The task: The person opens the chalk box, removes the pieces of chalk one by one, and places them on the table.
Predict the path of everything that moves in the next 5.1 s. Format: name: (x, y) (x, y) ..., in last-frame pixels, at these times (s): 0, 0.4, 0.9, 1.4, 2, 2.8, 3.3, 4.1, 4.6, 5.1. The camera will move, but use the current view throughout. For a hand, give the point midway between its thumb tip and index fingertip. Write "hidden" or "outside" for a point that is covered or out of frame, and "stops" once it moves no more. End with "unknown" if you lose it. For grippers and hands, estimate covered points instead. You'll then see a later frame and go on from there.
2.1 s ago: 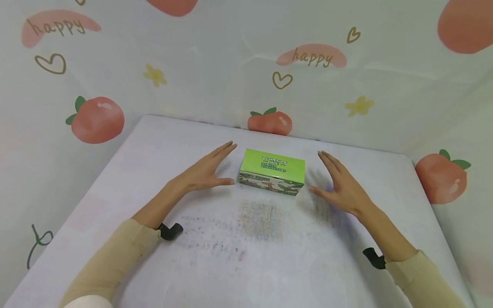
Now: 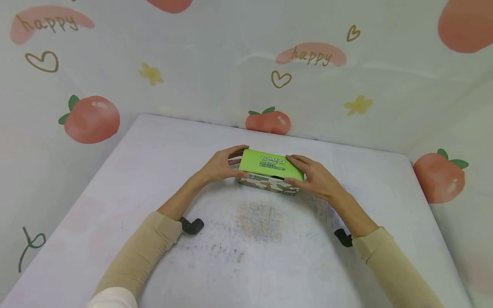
left hand: (245, 161) (245, 161) (246, 162) (245, 162) (243, 162) (247, 159) (243, 160) (245, 158) (242, 153) (240, 145)
right hand: (285, 170) (285, 168) (287, 165) (296, 166) (304, 164) (302, 155) (292, 163) (289, 164) (292, 156) (299, 151)

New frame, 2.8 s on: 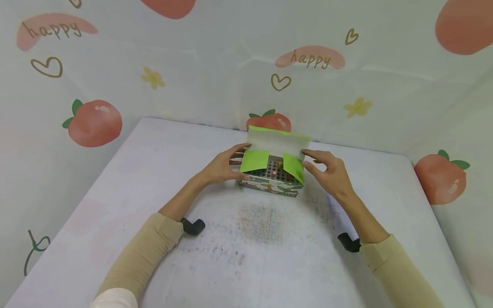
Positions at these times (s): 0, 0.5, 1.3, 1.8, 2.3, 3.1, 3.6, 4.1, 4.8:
left hand: (247, 161) (244, 161) (246, 160) (243, 155) (240, 147) (231, 152) (237, 158) (245, 160) (247, 161)
right hand: (302, 157) (293, 164) (289, 166) (292, 158) (299, 153) (313, 156) (314, 163) (307, 166) (299, 168)

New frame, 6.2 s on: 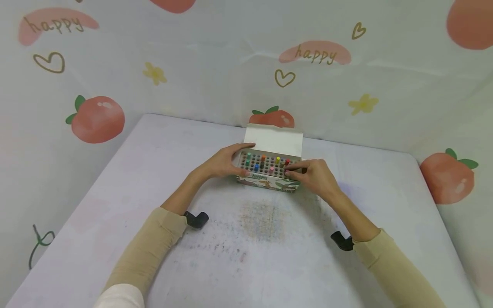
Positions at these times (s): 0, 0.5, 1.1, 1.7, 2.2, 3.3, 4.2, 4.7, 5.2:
magenta chalk stick: (286, 171) (287, 170) (289, 169) (286, 170) (278, 179) (254, 212) stops
right hand: (284, 173) (285, 168) (289, 162) (288, 160) (278, 167) (253, 198) (253, 200) (257, 191) (271, 174)

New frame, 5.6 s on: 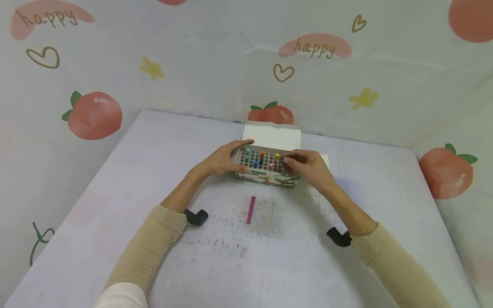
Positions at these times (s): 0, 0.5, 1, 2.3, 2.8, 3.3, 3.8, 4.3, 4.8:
red chalk stick: (286, 158) (286, 158) (286, 158) (287, 157) (287, 156) (290, 159) (282, 175) (270, 195) (264, 206)
right hand: (282, 160) (286, 154) (288, 155) (285, 159) (286, 150) (289, 148) (280, 164) (268, 182) (262, 192)

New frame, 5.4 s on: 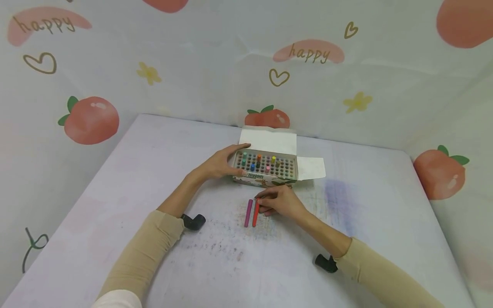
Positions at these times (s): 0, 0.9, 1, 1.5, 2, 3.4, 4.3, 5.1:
right hand: (255, 202) (255, 201) (254, 200) (264, 183) (272, 173) (276, 166) (278, 157) (282, 158)

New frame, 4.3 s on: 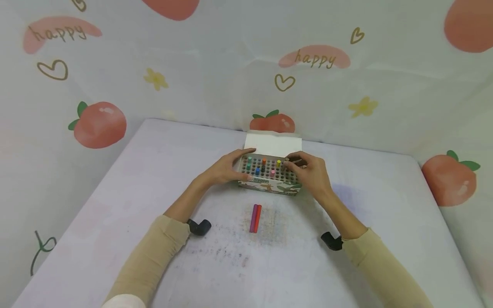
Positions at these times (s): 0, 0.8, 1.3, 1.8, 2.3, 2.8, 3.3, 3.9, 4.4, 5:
olive-brown chalk stick: (285, 165) (287, 169) (277, 190) (269, 208) (265, 216) (263, 219) stops
right hand: (283, 161) (288, 162) (279, 178) (270, 194) (266, 203) (265, 207) (264, 209) (268, 199) (273, 189) (281, 168)

